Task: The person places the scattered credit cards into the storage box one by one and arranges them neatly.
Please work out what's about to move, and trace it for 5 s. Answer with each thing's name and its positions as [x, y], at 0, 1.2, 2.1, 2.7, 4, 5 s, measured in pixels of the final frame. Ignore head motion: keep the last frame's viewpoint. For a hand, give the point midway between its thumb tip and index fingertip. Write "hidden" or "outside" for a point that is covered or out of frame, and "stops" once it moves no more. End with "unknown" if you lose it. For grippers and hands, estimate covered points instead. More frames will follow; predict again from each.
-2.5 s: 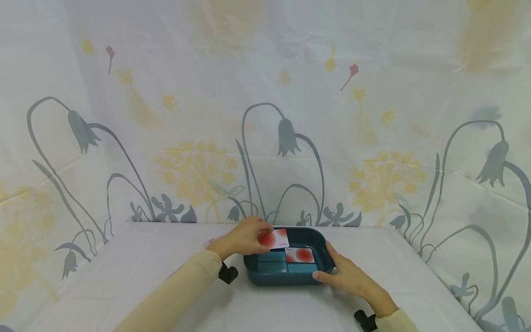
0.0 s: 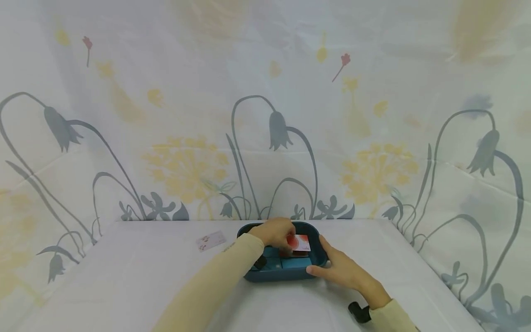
left hand: [295, 244] [293, 250] [289, 248] [285, 234] [224, 241] [211, 241]

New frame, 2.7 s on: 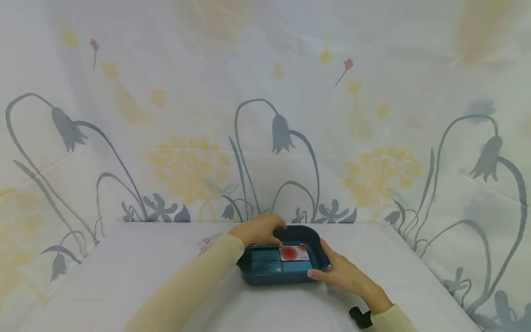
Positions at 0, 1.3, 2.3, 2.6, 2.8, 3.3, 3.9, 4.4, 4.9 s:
left hand: [287, 237] [225, 243] [212, 243] [213, 243] [213, 242] [211, 242] [212, 243] stops

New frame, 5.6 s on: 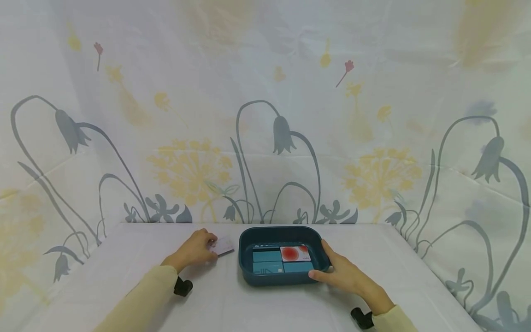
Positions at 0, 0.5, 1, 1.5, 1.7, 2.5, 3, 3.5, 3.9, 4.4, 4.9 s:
pale lilac patterned card: [221, 245] [215, 245] [221, 239] [245, 240] [250, 241] [262, 242] [267, 246] [269, 249] stops
left hand: [219, 248] [214, 245] [223, 239] [244, 241] [249, 241] [262, 243] [266, 248] [267, 250] [268, 253] stops

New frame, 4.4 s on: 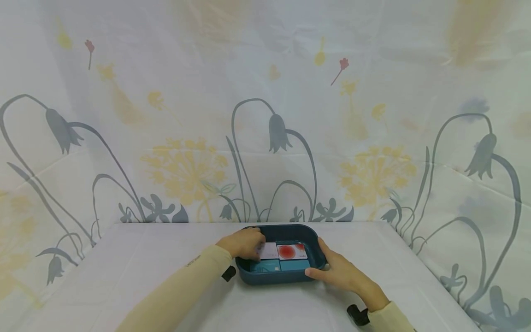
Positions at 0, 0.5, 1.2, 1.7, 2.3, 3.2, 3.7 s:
left hand: [264, 253] [262, 254] [264, 254] [264, 253] [264, 248] [256, 251] [245, 255]

